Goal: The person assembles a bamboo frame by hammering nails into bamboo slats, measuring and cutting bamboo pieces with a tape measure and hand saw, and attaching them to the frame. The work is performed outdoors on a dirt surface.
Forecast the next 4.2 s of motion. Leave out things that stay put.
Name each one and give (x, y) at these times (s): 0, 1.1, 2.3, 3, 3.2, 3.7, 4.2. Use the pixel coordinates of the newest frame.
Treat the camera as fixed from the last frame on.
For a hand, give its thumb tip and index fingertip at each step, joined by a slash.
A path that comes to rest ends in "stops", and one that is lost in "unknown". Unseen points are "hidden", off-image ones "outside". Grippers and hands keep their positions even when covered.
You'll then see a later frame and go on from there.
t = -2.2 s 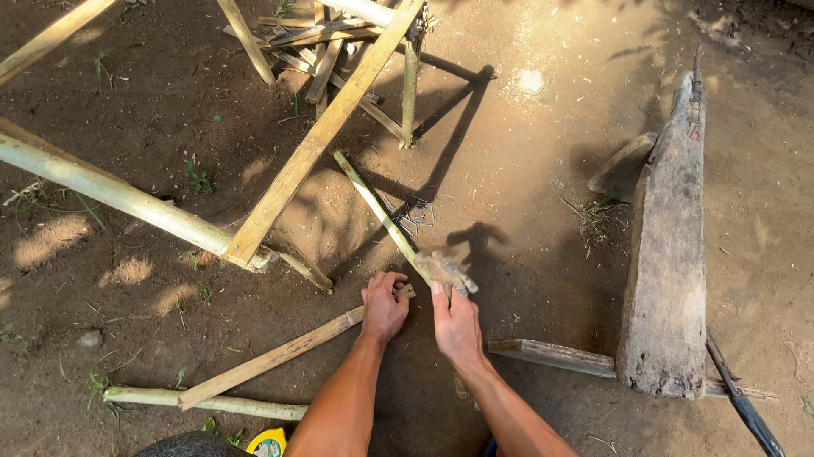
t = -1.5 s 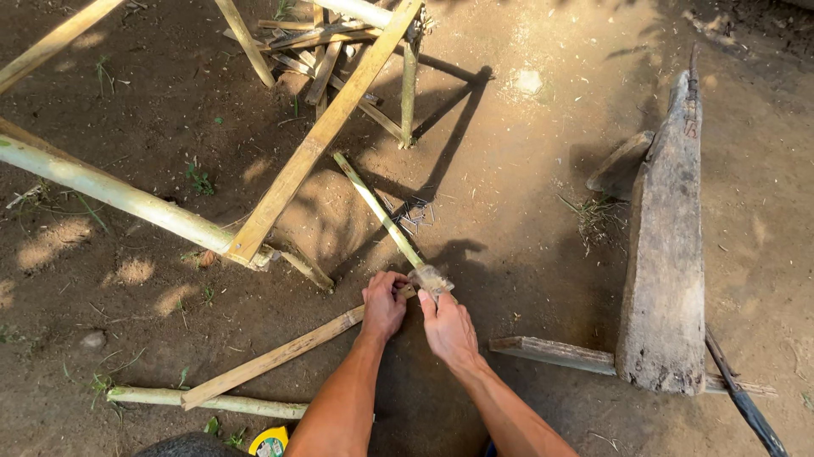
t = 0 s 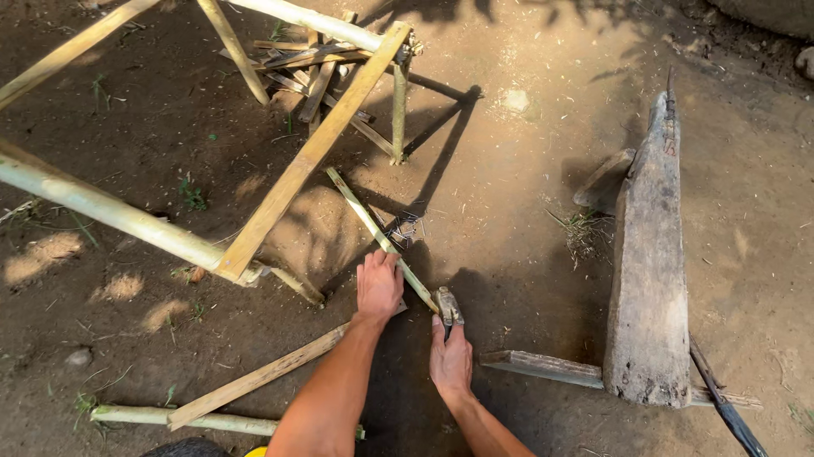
claw hammer with wooden handle: (452, 333) (444, 338) (429, 409) outside outside (442, 454) (408, 403)
flat bamboo slat: (286, 363) (286, 363) (367, 388) outside outside (278, 428) (256, 401)
left hand: (398, 270)/(398, 258) (425, 280)/(425, 275) (377, 390)/(372, 382) (418, 427)/(415, 425) (408, 424)/(402, 423) (293, 388)/(292, 391) (280, 383)/(277, 382)
right hand: (439, 318)/(446, 324) (435, 314)/(444, 318) (420, 389)/(429, 394) (438, 448)/(435, 446) (451, 456)/(456, 451) (423, 417)/(424, 409) (386, 375)/(393, 371)

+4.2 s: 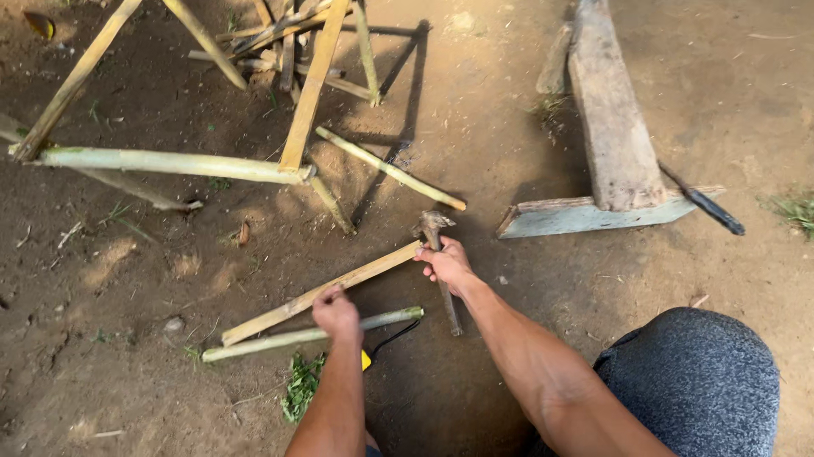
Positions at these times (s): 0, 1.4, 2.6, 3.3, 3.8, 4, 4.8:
claw hammer with wooden handle: (441, 267) (462, 300) (450, 288) (454, 285) stops
left hand: (337, 288)/(334, 289) (417, 267)/(417, 260) (419, 271)/(420, 268) stops
right hand: (418, 250)/(422, 248) (438, 282)/(445, 285) (438, 275)/(447, 272) (439, 269)/(447, 264) stops

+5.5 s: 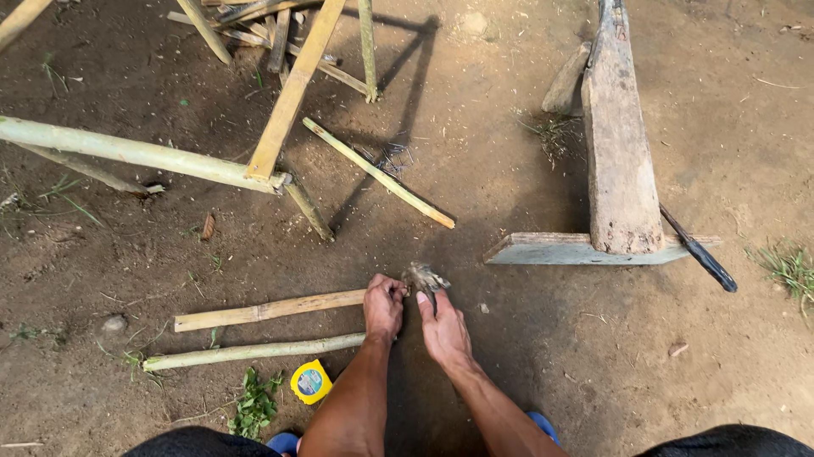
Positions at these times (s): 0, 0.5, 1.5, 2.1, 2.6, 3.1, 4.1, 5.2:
claw hammer with wooden handle: (436, 311) (437, 314) (446, 322) (448, 316) (445, 319) (441, 316) (448, 322) (448, 269)
flat bamboo slat: (289, 306) (293, 307) (299, 306) (295, 303) (295, 301) (295, 301) (306, 303) (405, 281)
left hand: (399, 292)/(402, 289) (398, 292)/(402, 290) (399, 296)/(402, 279) (409, 294)/(405, 290) (405, 298)/(402, 282) (398, 300)/(399, 280) (381, 304)/(382, 288) (463, 236)/(441, 213)
right hand: (423, 294)/(431, 285) (424, 297)/(435, 292) (431, 298)/(433, 298) (435, 293)/(436, 312) (432, 300)/(437, 305) (425, 300)/(430, 296) (434, 317)/(447, 301) (433, 250)/(437, 237)

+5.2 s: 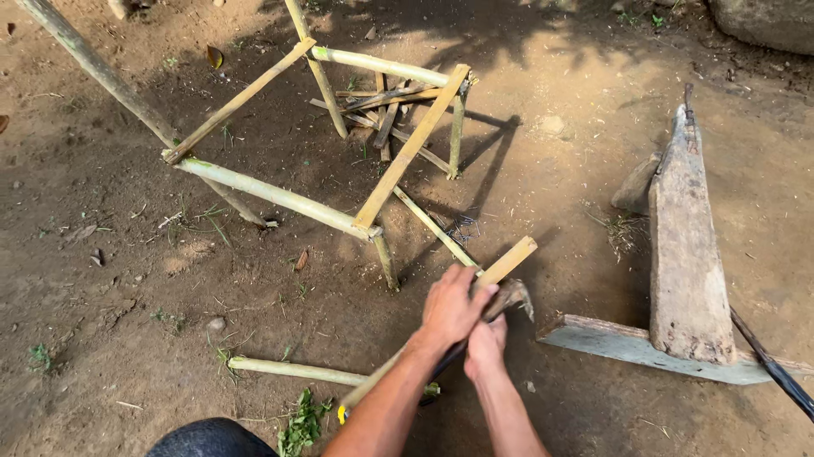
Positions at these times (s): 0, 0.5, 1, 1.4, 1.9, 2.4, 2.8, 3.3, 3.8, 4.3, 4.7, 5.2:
claw hammer with wooden handle: (481, 324) (464, 328) (455, 306) (446, 292) (417, 265) (400, 209) (432, 174) (466, 151) (464, 138) (440, 148) (428, 159) (421, 157)
flat bamboo slat: (439, 324) (441, 323) (432, 292) (416, 273) (318, 166) (314, 138) (379, 118) (402, 104) (396, 112) (401, 120) (396, 120) (402, 105)
left hand: (494, 289)/(478, 267) (443, 342)/(429, 336) (424, 313)/(423, 303) (387, 313)/(386, 313) (309, 232)/(318, 216) (316, 182)/(313, 160) (378, 152)/(370, 135) (396, 145)/(385, 133) (389, 150)/(380, 139) (300, 181)/(302, 202) (341, 201)/(348, 221) (346, 190)/(348, 210)
right hand: (469, 303)/(475, 292) (457, 299)/(468, 300) (446, 275)/(456, 269) (447, 253)/(450, 257) (399, 235)/(411, 234) (379, 184)/(389, 178) (418, 148)/(421, 146) (449, 130)/(450, 128) (445, 123)/(444, 121) (417, 139)/(410, 138) (402, 152)/(398, 151) (396, 155)/(400, 151)

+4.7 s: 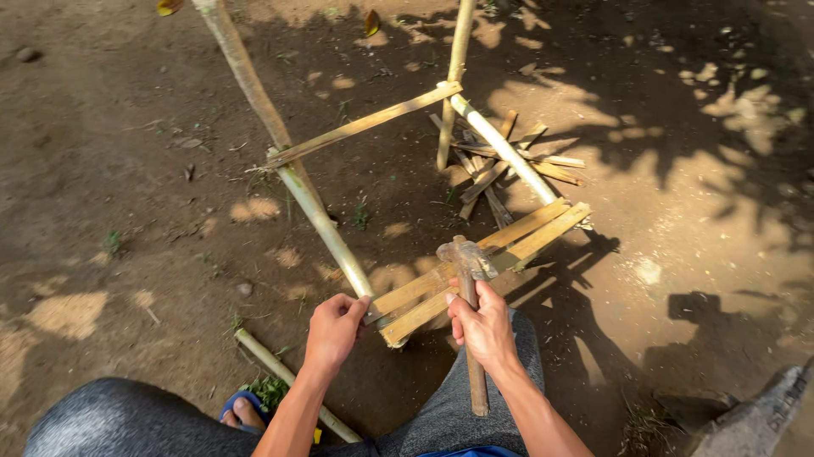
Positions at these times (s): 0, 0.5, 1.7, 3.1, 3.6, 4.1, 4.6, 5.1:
claw hammer with wooden handle: (472, 317) (467, 307) (468, 316) (432, 346) (450, 345) (498, 308) (519, 308) (464, 339)
flat bamboo slat: (464, 258) (478, 253) (478, 255) (469, 258) (473, 259) (471, 250) (481, 253) (474, 254)
left hand: (366, 297)/(363, 316) (375, 294)/(367, 313) (366, 289)/(374, 306) (362, 293)/(379, 298) (363, 293)/(381, 302) (356, 270)/(339, 258) (451, 278)/(450, 242) (348, 285)/(349, 289)
right hand: (449, 296)/(450, 282) (443, 292)/(452, 283) (441, 301)/(449, 277) (406, 349)/(408, 325) (421, 332)/(422, 309) (474, 276)/(476, 281) (508, 271)/(504, 282) (439, 326)/(436, 327)

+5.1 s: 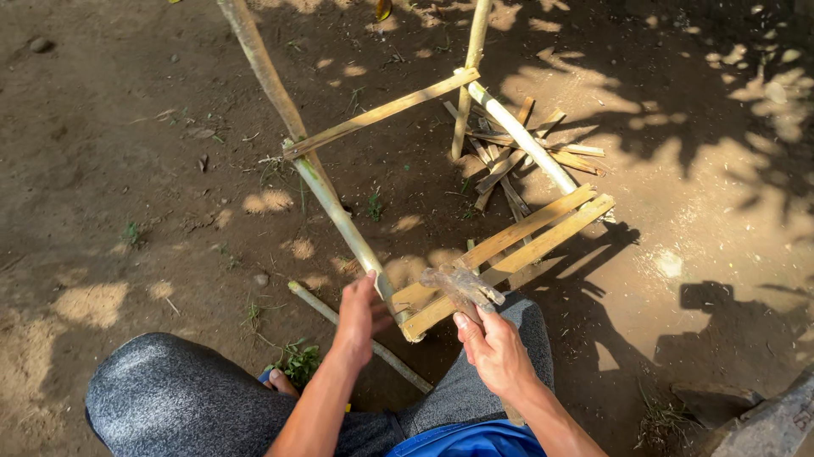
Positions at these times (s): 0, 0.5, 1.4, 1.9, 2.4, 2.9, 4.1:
claw hammer with wooden handle: (483, 330) (456, 338) (455, 346) (460, 347) (456, 343) (463, 340) (456, 342)
left hand: (368, 276)/(368, 280) (385, 290)/(403, 293) (384, 287)/(401, 288) stops
right hand: (458, 317)/(455, 318) (431, 332)/(429, 307) (432, 341)/(434, 325) (432, 335)/(430, 313) (430, 338)/(433, 327) (436, 330)/(434, 303) (427, 335)/(429, 325)

